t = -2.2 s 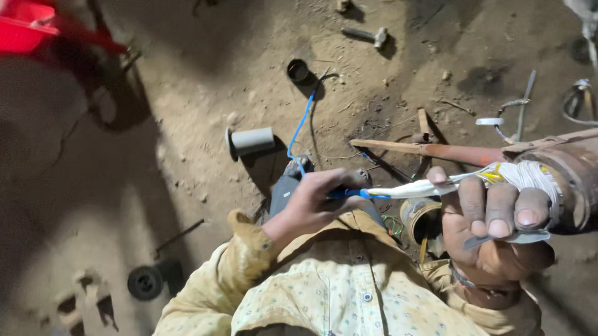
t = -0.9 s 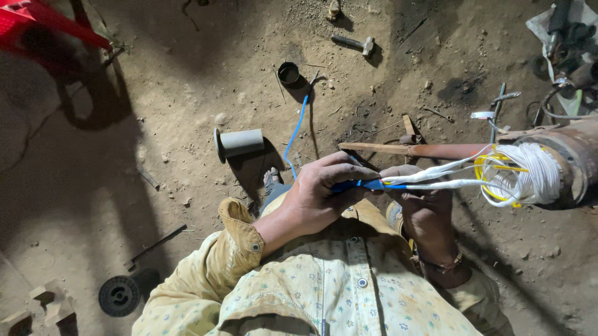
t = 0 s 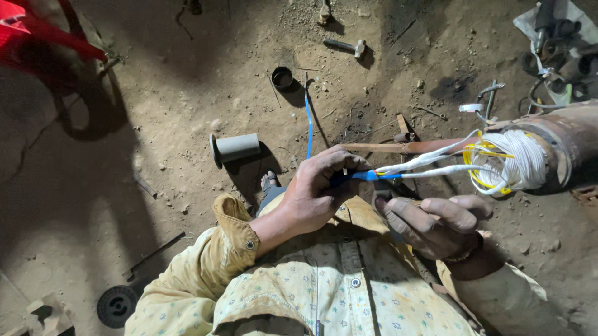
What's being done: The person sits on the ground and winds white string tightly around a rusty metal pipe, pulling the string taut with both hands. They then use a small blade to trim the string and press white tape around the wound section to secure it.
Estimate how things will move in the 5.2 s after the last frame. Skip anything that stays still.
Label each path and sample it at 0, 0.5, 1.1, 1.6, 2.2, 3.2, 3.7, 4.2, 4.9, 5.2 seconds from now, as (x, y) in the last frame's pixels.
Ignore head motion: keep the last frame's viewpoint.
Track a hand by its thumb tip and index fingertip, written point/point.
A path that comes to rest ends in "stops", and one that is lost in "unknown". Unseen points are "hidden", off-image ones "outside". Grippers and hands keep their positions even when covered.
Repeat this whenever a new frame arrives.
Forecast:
blue cable spliced to white leads: (363, 175) (366, 179) (361, 191) (359, 182) (361, 199) (360, 196) (359, 199) (363, 195) (373, 212) (365, 199)
black tape strip with translucent backing: (387, 205) (398, 228) (380, 203) (382, 207) (397, 210) (371, 164) (373, 207) (394, 249) (376, 178) (363, 184)
left hand: (361, 186)/(366, 169) (364, 190)/(367, 159) (357, 203)/(368, 182) (356, 196)/(361, 177) (367, 210)/(376, 194) (367, 206)/(365, 189) (358, 213)/(368, 199) (358, 206)/(369, 189) (370, 222)/(373, 199) (363, 212)/(364, 193)
right hand: (393, 213)/(387, 215) (397, 223)/(396, 229) (381, 209)/(387, 217) (386, 208)/(389, 212) (396, 207)/(382, 190) (370, 174)/(374, 152) (375, 207)/(363, 212) (403, 260)/(391, 250) (375, 190)/(378, 183) (390, 226)/(384, 190)

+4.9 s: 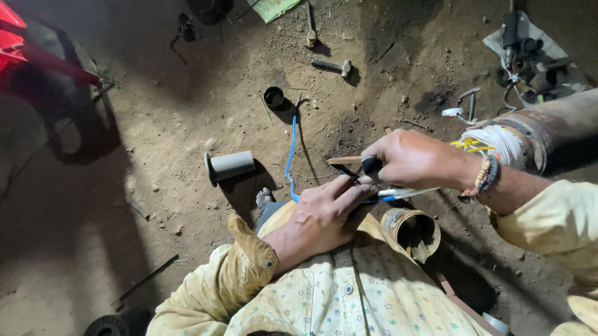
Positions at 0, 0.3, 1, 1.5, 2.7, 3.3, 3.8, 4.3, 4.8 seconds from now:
blue cable spliced to white leads: (369, 198) (361, 186) (372, 193) (363, 200) (380, 196) (376, 191) (369, 187) (380, 204) (378, 184)
black tape strip with translucent backing: (370, 168) (358, 173) (366, 178) (356, 174) (374, 169) (372, 176) (389, 226) (386, 162) (373, 173)
left hand: (367, 208)/(369, 185) (359, 200)/(360, 181) (363, 205)/(367, 188) (360, 210)/(370, 194) (374, 204)/(376, 187) (367, 203)/(374, 186) (363, 202)/(376, 187) (389, 218)/(385, 197) (369, 200)/(378, 180)
right hand: (370, 179)/(372, 174) (386, 203)/(378, 168) (391, 199)/(380, 179) (400, 192)/(380, 171) (375, 183)/(381, 173) (411, 191)/(393, 174) (401, 225)/(388, 221) (403, 173)/(398, 158) (409, 193)/(398, 167)

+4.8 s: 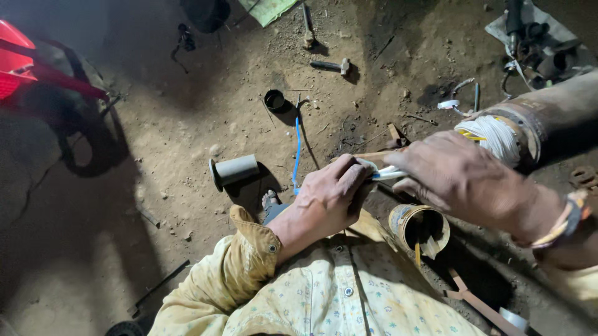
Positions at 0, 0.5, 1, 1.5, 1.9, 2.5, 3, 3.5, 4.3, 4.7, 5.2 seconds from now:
blue cable spliced to white leads: (372, 176) (372, 167) (373, 169) (373, 183) (376, 176) (381, 184) (371, 185) (376, 185) (377, 178) (369, 175) (370, 155)
black tape strip with translucent backing: (366, 165) (370, 162) (374, 158) (384, 200) (398, 228) (376, 162) (380, 169) (388, 215) (381, 159) (375, 166) (364, 139)
left hand: (364, 193)/(371, 172) (372, 176)/(372, 164) (374, 175)/(371, 166) (366, 197)/(378, 180) (373, 186)/(379, 173) (375, 194)/(379, 172) (376, 199)/(382, 181) (370, 198)/(382, 184) (374, 192)/(378, 166) (363, 191)/(370, 167) (370, 166)/(372, 150)
right hand: (402, 183)/(390, 158) (423, 156)/(419, 146) (414, 169)/(407, 149) (395, 194)/(389, 194) (415, 253)/(400, 245) (375, 173)/(377, 162) (406, 201)/(380, 159) (403, 223)/(396, 223) (376, 162)/(386, 151) (394, 134)/(395, 127) (419, 156)/(421, 144)

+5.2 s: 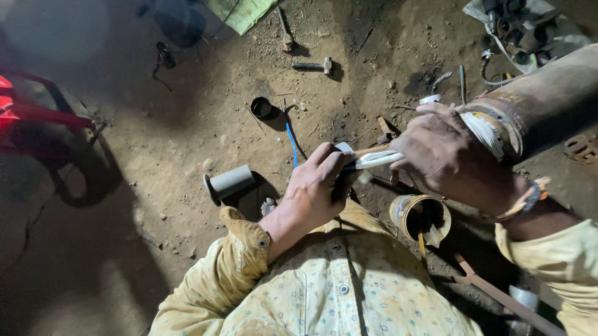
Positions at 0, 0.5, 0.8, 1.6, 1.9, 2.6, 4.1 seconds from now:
blue cable spliced to white leads: (352, 164) (349, 169) (348, 178) (370, 183) (365, 185) (360, 194) (361, 185)
black tape strip with translucent backing: (344, 149) (363, 189) (364, 193) (382, 150) (366, 161) (370, 221) (365, 166)
left hand: (353, 175)/(353, 160) (356, 181)/(352, 165) (349, 190)/(357, 174) (366, 204)/(368, 185) (368, 194)/(362, 175) (365, 209)/(367, 197) (361, 196)/(358, 168)
right hand: (400, 161)/(401, 148) (403, 160)/(412, 147) (402, 160)/(392, 147) (387, 132)/(385, 124) (368, 166)/(371, 152) (405, 205)/(370, 153) (365, 173)/(370, 165)

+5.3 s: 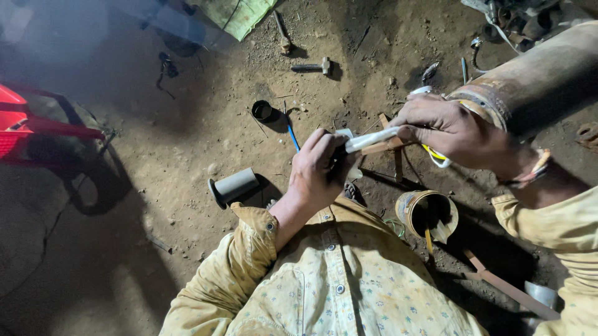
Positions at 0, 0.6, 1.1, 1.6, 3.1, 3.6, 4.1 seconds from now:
blue cable spliced to white leads: (343, 148) (336, 158) (342, 162) (337, 174) (360, 166) (356, 175) (366, 165)
black tape strip with translucent backing: (346, 136) (351, 158) (355, 177) (351, 184) (370, 187) (372, 189) (354, 143)
left hand: (354, 153)/(347, 139) (349, 167)/(350, 155) (346, 171)/(354, 161) (356, 180)/(364, 160) (360, 181)/(374, 161) (369, 185)/(380, 158) (367, 177)/(366, 150)
right hand: (404, 135)/(391, 126) (394, 127)/(383, 121) (368, 182)/(356, 179) (373, 158)/(369, 153) (384, 191)/(378, 188) (395, 165)/(386, 160) (370, 148)/(374, 141)

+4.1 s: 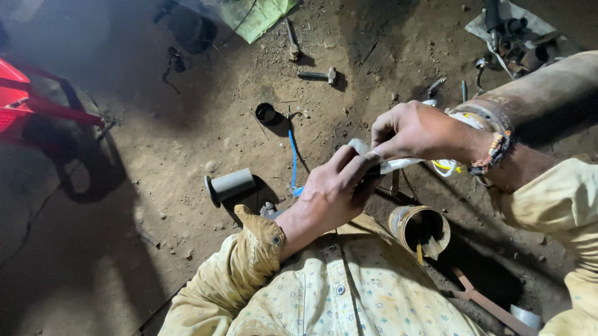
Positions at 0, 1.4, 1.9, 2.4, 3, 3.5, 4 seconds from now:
blue cable spliced to white leads: (374, 170) (357, 171) (363, 183) (371, 180) (368, 177) (367, 173) (361, 181)
black tape strip with translucent backing: (362, 149) (379, 234) (388, 193) (390, 205) (366, 159) (365, 173) (374, 190)
left hand: (374, 183)/(375, 156) (370, 185)/(368, 173) (362, 199)/(373, 184) (373, 191)/(377, 174) (374, 186)/(367, 157) (370, 184)/(370, 167) (360, 192)/(370, 178)
right hand: (377, 156)/(381, 149) (388, 240)/(385, 225) (390, 203)/(383, 202) (411, 238)/(399, 219) (375, 164)/(380, 154) (391, 162)/(391, 142) (386, 198)/(382, 188)

